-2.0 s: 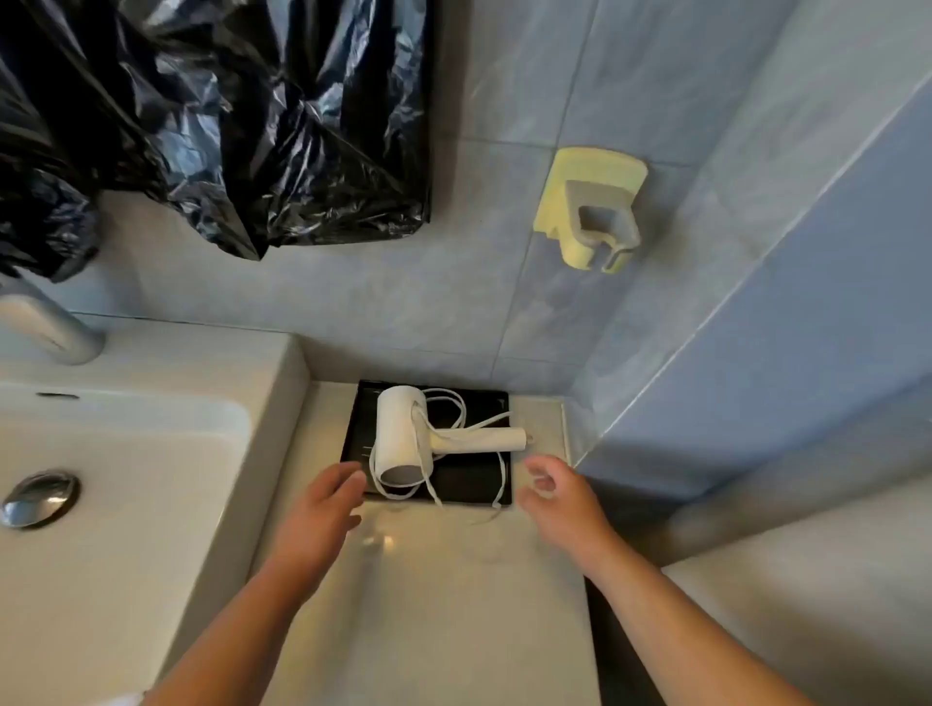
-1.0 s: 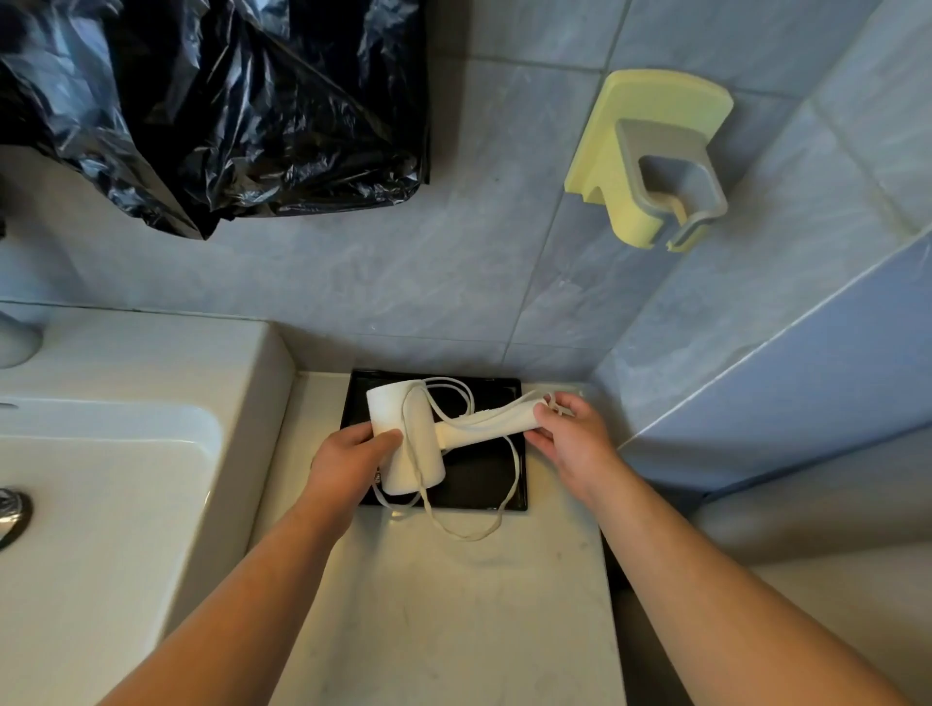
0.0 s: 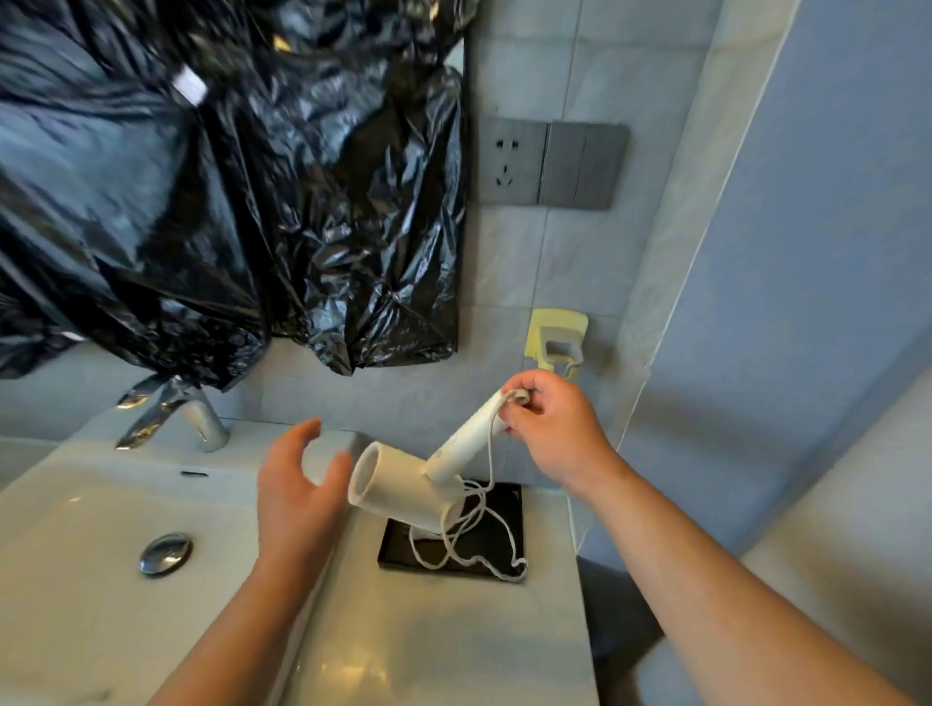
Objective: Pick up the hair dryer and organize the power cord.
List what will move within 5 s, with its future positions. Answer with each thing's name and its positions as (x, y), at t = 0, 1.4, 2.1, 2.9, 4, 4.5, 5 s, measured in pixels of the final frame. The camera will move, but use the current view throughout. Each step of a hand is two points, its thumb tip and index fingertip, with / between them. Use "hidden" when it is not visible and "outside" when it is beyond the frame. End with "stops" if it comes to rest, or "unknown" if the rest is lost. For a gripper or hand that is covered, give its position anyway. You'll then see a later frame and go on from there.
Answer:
white hair dryer: (430, 475) (362, 388) (393, 343) (407, 365) (378, 372) (363, 457) (385, 347)
white power cord with plug: (469, 527) (418, 591) (374, 546) (374, 560) (406, 540) stops
left hand: (354, 451)/(326, 419) (346, 319)/(355, 321) (273, 280)/(305, 318) (355, 318)/(304, 335) (323, 326)/(293, 383) (341, 393)/(281, 383) (326, 323)/(312, 341)
right hand: (500, 409)/(496, 397) (425, 395)/(472, 367) (434, 341)/(446, 354) (403, 327)/(426, 302) (431, 424)/(419, 411) (422, 371)/(405, 363) (359, 339)/(359, 344)

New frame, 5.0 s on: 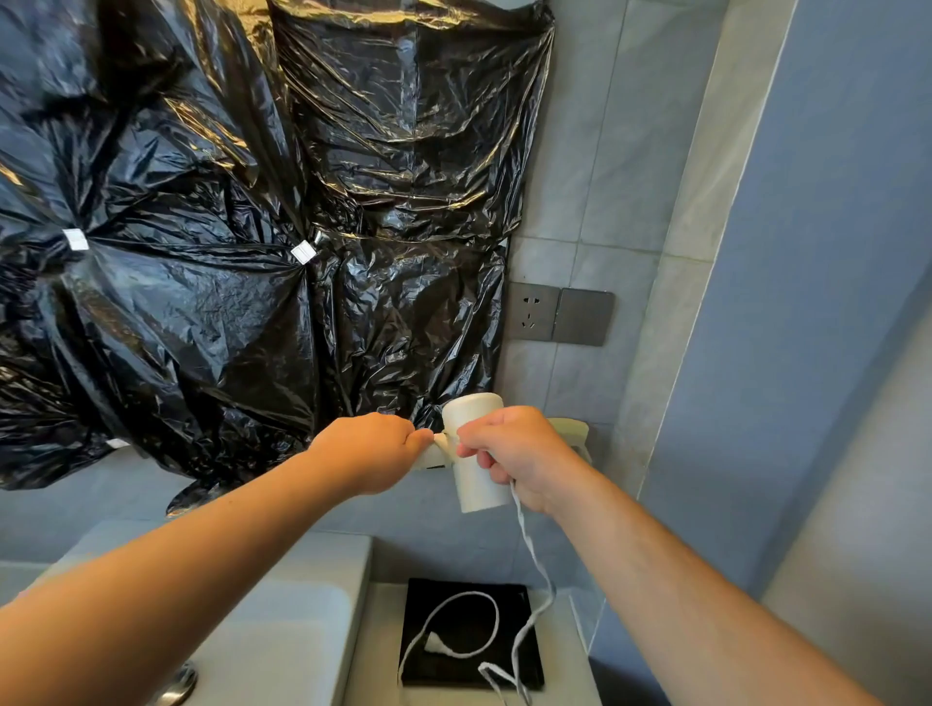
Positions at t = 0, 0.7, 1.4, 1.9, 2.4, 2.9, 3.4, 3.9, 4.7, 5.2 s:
white hair dryer: (463, 453) (470, 420) (483, 454) (491, 529) (472, 503) (469, 415) (470, 433) (472, 456) (483, 574) (469, 519)
white power cord with plug: (532, 604) (494, 615) (493, 622) (460, 645) (482, 599) (480, 610) (491, 618) (490, 614) (468, 527) (525, 588)
left hand: (421, 433)/(401, 447) (430, 415)/(424, 459) (440, 434)/(429, 494) (459, 480)/(417, 521) (438, 460)/(398, 478) (419, 440)/(411, 445) (456, 426)/(437, 485) (440, 441)/(411, 494) (455, 552)/(406, 519) (452, 494)/(395, 492)
right hand: (462, 447)/(460, 451) (474, 467)/(463, 466) (487, 507)/(484, 515) (490, 488)/(488, 491) (477, 454)/(466, 461) (461, 450)/(453, 455) (465, 476)/(454, 450) (487, 520)/(481, 530) (483, 511)/(477, 500) (457, 462)/(464, 468)

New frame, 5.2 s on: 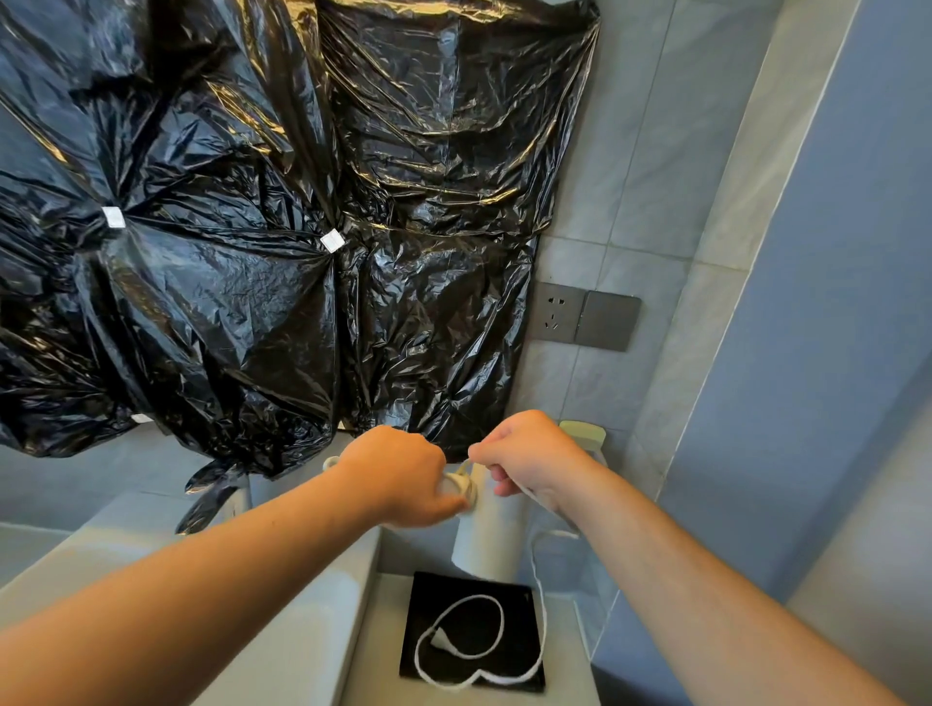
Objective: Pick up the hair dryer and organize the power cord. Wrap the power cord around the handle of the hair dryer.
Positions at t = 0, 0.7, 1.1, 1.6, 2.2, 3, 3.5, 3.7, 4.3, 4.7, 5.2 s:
white hair dryer: (485, 517) (488, 419) (489, 431) (496, 434) (526, 495) (522, 630) outside outside outside outside outside
white power cord with plug: (539, 590) (543, 616) (547, 626) (533, 608) (544, 626) outside outside outside outside outside outside
left hand: (470, 491)/(412, 484) (469, 465)/(433, 471) (467, 466)/(445, 482) (479, 437)/(471, 494) (508, 492)/(529, 564) (533, 627)/(493, 580) outside outside outside outside outside
right hand: (475, 459)/(483, 465) (468, 463)/(457, 446) (485, 465)/(475, 497) (499, 467)/(490, 496) (531, 514)/(523, 504) (522, 659)/(526, 614) outside outside outside outside outside

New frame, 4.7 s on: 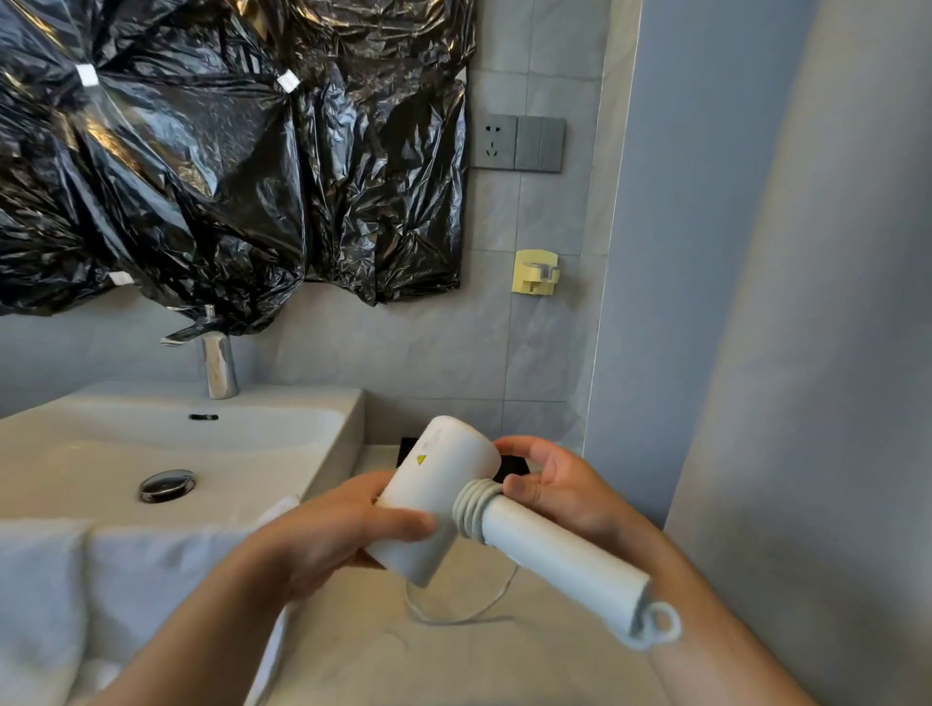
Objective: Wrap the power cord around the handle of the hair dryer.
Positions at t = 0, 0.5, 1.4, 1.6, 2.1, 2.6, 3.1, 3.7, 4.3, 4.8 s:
white hair dryer: (466, 507) (467, 405) (450, 428) (450, 430) (455, 416) (453, 382) (422, 375) (444, 413) (427, 374) (434, 381)
white power cord with plug: (476, 509) (489, 419) (467, 442) (468, 445) (471, 439) (473, 391) (444, 385) (463, 433) (447, 373) (462, 407)
left hand: (437, 533)/(445, 500) (457, 410)/(466, 423) (443, 443)/(438, 405) (441, 441)/(441, 407) (445, 435)/(444, 379) (438, 388)/(436, 370) (425, 386)/(389, 372) (435, 432)/(432, 378) (418, 378)/(405, 378) (443, 402)/(409, 369)
right hand: (501, 492)/(483, 452) (498, 414)/(494, 414) (488, 422)/(489, 411) (485, 430)/(494, 423) (491, 423)/(535, 435) (498, 418)/(500, 416) (468, 421)/(465, 443) (478, 418)/(497, 422) (476, 412)/(458, 409) (487, 424)/(482, 415)

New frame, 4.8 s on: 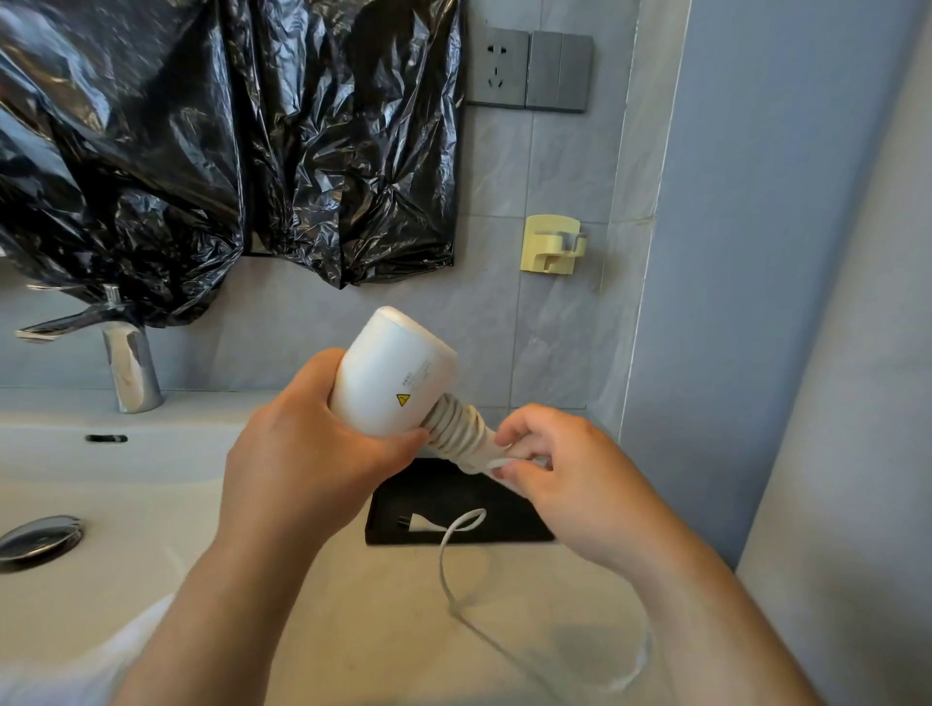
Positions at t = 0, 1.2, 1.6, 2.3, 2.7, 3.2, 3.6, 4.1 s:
white hair dryer: (415, 396) (468, 409) (470, 420) (448, 427) (408, 407) (422, 439) (427, 459) (401, 396)
white power cord with plug: (460, 434) (495, 404) (486, 411) (460, 422) (444, 409) (445, 471) (456, 493) (436, 395)
left hand: (429, 429)/(375, 377) (437, 420)/(443, 423) (445, 411)/(426, 423) (475, 424)/(429, 444) (437, 410)/(356, 399) (439, 479)/(374, 394) (441, 510)/(403, 387) (408, 410)/(374, 377)
right hand: (499, 459)/(491, 446) (565, 398)/(543, 379) (514, 429)/(499, 370) (477, 442)/(481, 380) (470, 457)/(461, 483) (497, 440)/(483, 437) (479, 463)/(504, 458) (485, 433)/(483, 453)

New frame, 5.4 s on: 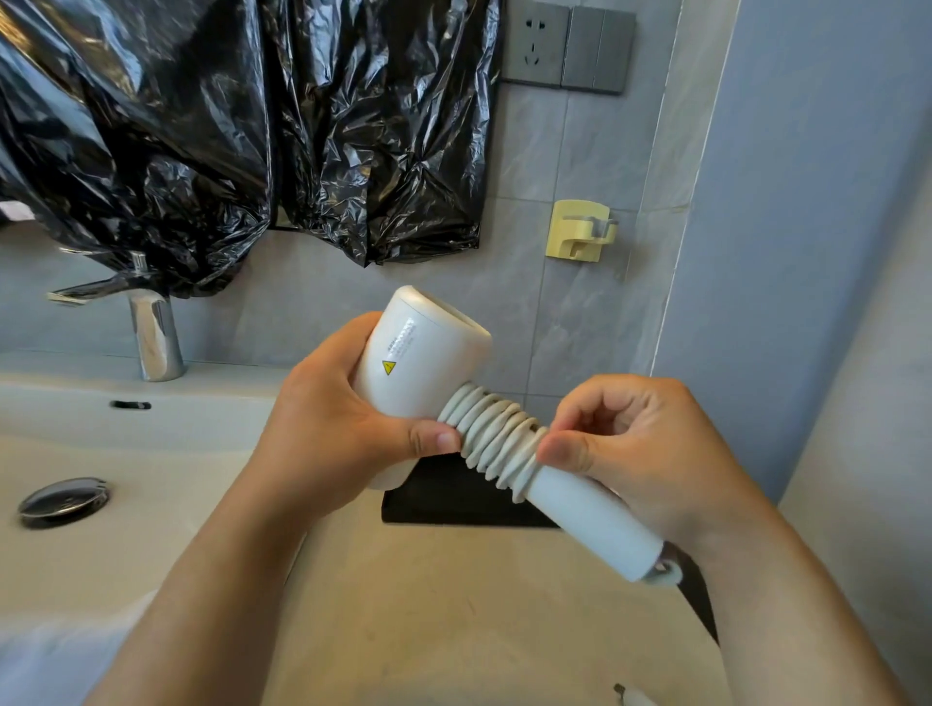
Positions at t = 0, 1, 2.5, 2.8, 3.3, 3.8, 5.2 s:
white hair dryer: (454, 408) (432, 369) (422, 377) (447, 414) (449, 390) (448, 373) (516, 450)
white power cord with plug: (495, 440) (471, 364) (466, 400) (487, 449) (488, 398) (497, 370) (519, 447)
left hand: (468, 443)/(430, 336) (442, 379)/(402, 358) (443, 403)/(371, 342) (465, 445)/(416, 356) (447, 400)/(416, 348) (461, 379)/(408, 356) (540, 475)/(534, 370)
right hand: (522, 453)/(547, 446) (525, 411)/(509, 413) (522, 443)/(509, 412) (524, 438)/(529, 434) (541, 402)/(542, 403) (550, 363)/(540, 370) (538, 395)/(537, 408)

